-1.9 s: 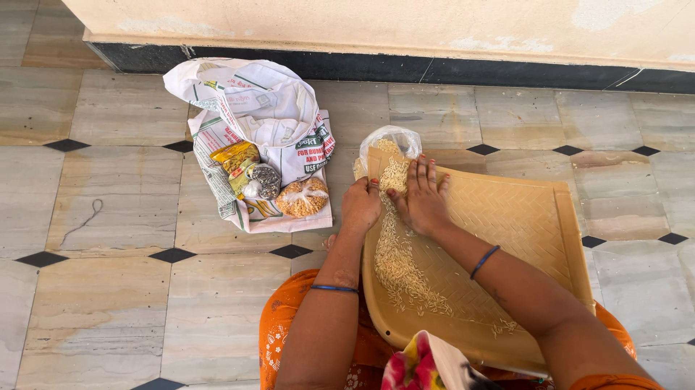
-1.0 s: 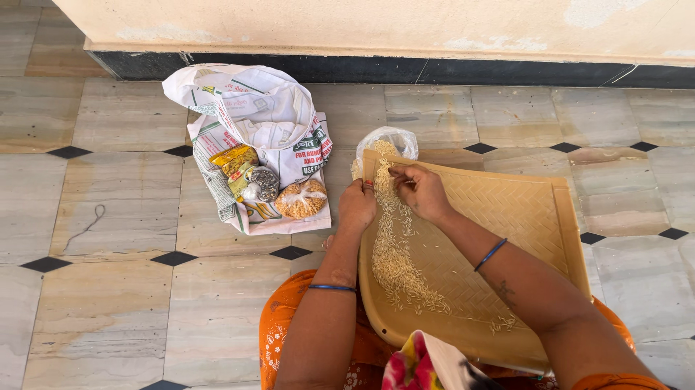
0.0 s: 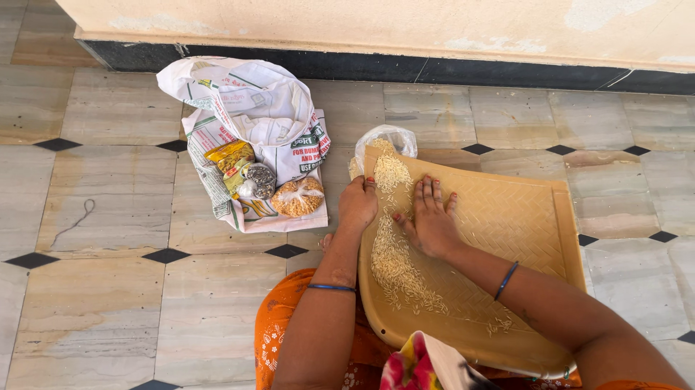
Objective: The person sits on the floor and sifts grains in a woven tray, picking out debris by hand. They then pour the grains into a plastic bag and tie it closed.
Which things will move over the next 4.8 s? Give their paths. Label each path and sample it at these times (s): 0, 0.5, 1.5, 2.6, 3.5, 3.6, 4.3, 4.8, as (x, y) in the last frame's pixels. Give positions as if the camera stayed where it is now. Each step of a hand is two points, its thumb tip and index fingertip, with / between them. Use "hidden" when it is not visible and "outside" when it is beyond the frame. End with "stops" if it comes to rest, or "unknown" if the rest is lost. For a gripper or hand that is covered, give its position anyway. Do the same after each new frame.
right hand: (397, 212)/(421, 180) (385, 176)/(391, 153) (391, 177)/(377, 157) (417, 189)/(401, 176) (379, 183)/(369, 151) (378, 176)/(373, 148) (403, 278)/(373, 270) (450, 314)/(433, 321)

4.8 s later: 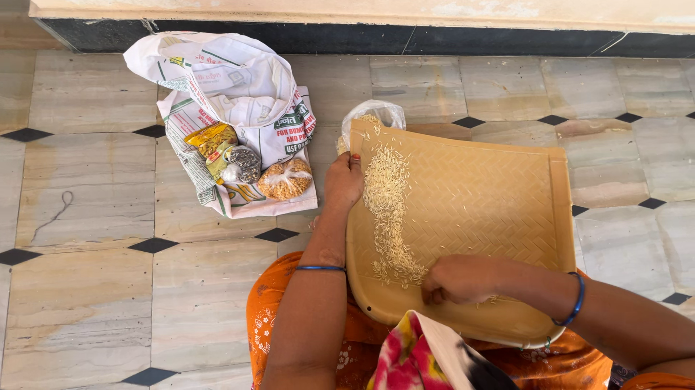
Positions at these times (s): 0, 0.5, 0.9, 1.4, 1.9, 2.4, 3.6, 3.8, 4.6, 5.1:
tan woven winnowing tray: (460, 230) (455, 233) (447, 232) (451, 233) (456, 229) (468, 221) (484, 207) (486, 200) (496, 190) (494, 189)
left hand: (355, 154)/(352, 156) (360, 155)/(355, 161) (357, 158)/(353, 162) (360, 159)/(357, 164) (360, 160)/(362, 167) (359, 167)/(358, 154) (363, 163)/(360, 153) (364, 163)/(360, 151) (362, 164)/(358, 154) (361, 165)/(356, 157)
right hand: (445, 292)/(428, 300) (488, 265)/(489, 265) (492, 247)/(487, 246) (538, 218)/(542, 190) (562, 219)/(555, 203) (576, 209)/(573, 187) (602, 182)/(599, 158) (614, 169)/(605, 146) (614, 147)/(618, 115) (610, 144)/(604, 126)

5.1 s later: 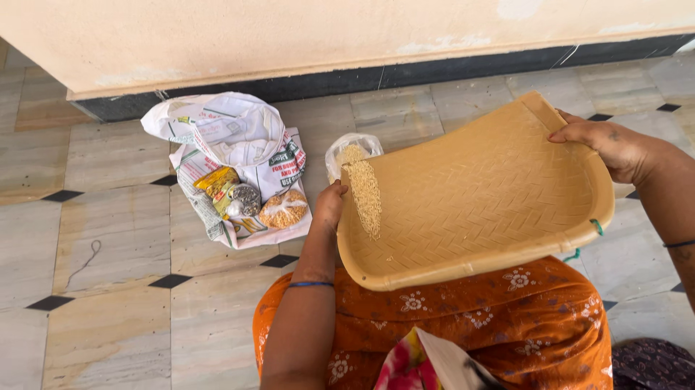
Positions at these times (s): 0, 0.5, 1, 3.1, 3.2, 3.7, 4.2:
tan woven winnowing tray: (475, 195) (476, 194) (477, 201) (529, 180) (513, 166) stops
left hand: (344, 190)/(341, 183) (343, 191)/(342, 183) (347, 195)/(344, 184) outside (564, 319)/(540, 209) (316, 184)/(306, 183) (332, 163)/(329, 158)
right hand: (548, 137)/(548, 122) (554, 138)/(545, 135) (556, 147)/(546, 152) (573, 248)/(584, 244) (580, 237)/(591, 234) (411, 177)/(406, 162) (404, 172)/(409, 167)

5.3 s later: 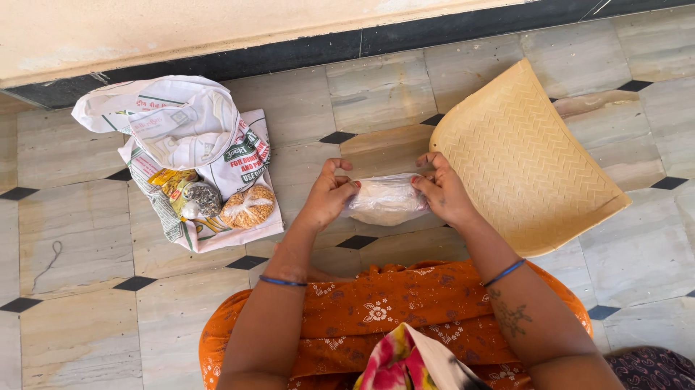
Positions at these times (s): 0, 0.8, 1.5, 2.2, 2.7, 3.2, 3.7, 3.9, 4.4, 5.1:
clear plastic bag of pale grains: (387, 199) (383, 208) (344, 164) (338, 175) stops
left hand: (355, 186)/(350, 172) (352, 224)/(361, 207) (305, 144)/(311, 148) (317, 156)/(314, 130) (315, 151)/(313, 127) stops
right hand: (417, 179)/(417, 170) (408, 230)/(397, 198) (464, 145)/(466, 135) (422, 103)/(423, 103) (442, 72)/(442, 69) (437, 73)/(437, 77) (411, 82)/(413, 82) (411, 83)/(414, 84) (388, 71)/(381, 60) (430, 72)/(430, 74)

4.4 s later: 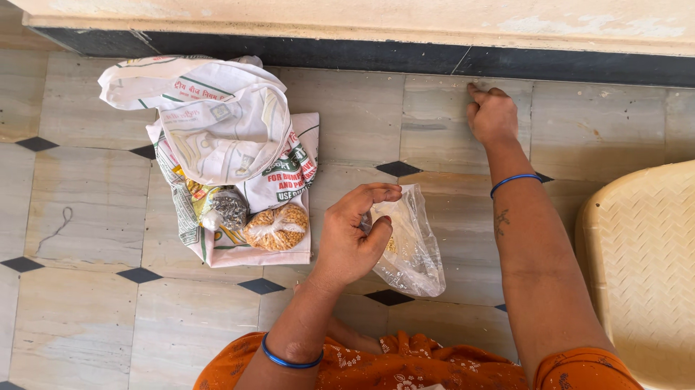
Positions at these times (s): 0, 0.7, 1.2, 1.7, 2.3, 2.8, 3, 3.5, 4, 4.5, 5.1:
left hand: (382, 221)/(393, 197) (381, 216)/(392, 193) (386, 221)/(399, 198) (384, 224)/(400, 199) (380, 228)/(396, 215) (372, 220)/(382, 212) (373, 218)/(381, 215) (360, 214)/(373, 206) (363, 208)/(371, 215) (369, 209)/(378, 215) (368, 209)/(378, 213)
right hand: (474, 104)/(469, 88) (523, 118)/(522, 121) (493, 124)/(497, 123) (498, 121)/(499, 120) (472, 149)/(466, 148) (448, 166)/(454, 165) (463, 172)/(463, 175) (451, 236)/(454, 233) (469, 188)/(469, 188) (445, 172)/(449, 169) (455, 175)/(461, 174)

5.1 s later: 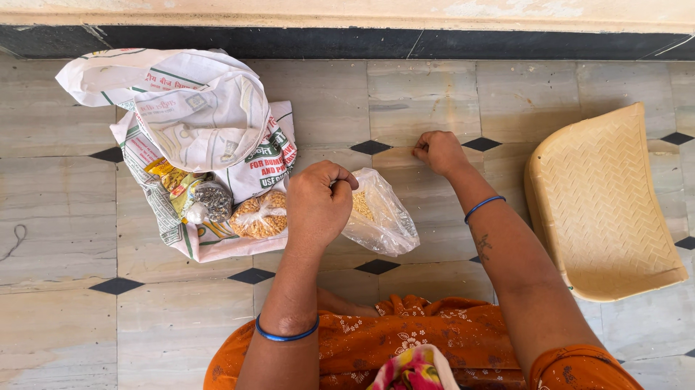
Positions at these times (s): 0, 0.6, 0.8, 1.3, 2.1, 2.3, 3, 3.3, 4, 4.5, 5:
clear plastic bag of pale grains: (379, 213) (381, 211) (376, 213) (381, 214) (394, 216) (396, 213) (394, 212) stops
left hand: (340, 182)/(351, 186) (345, 196)/(365, 184) (330, 206)/(354, 178) (340, 213)/(368, 175) (358, 216)/(385, 171) (357, 213)/(385, 169) (354, 212)/(381, 170) stops
right hand: (416, 153)/(420, 151) (435, 197)/(427, 198) (434, 203)/(430, 203) (419, 209)/(426, 203) (433, 209)/(425, 201) (461, 237)/(464, 233) (499, 207)/(500, 203) (503, 216)/(505, 214) (454, 234)/(457, 230) (439, 216)/(445, 210) (423, 208)/(424, 203)

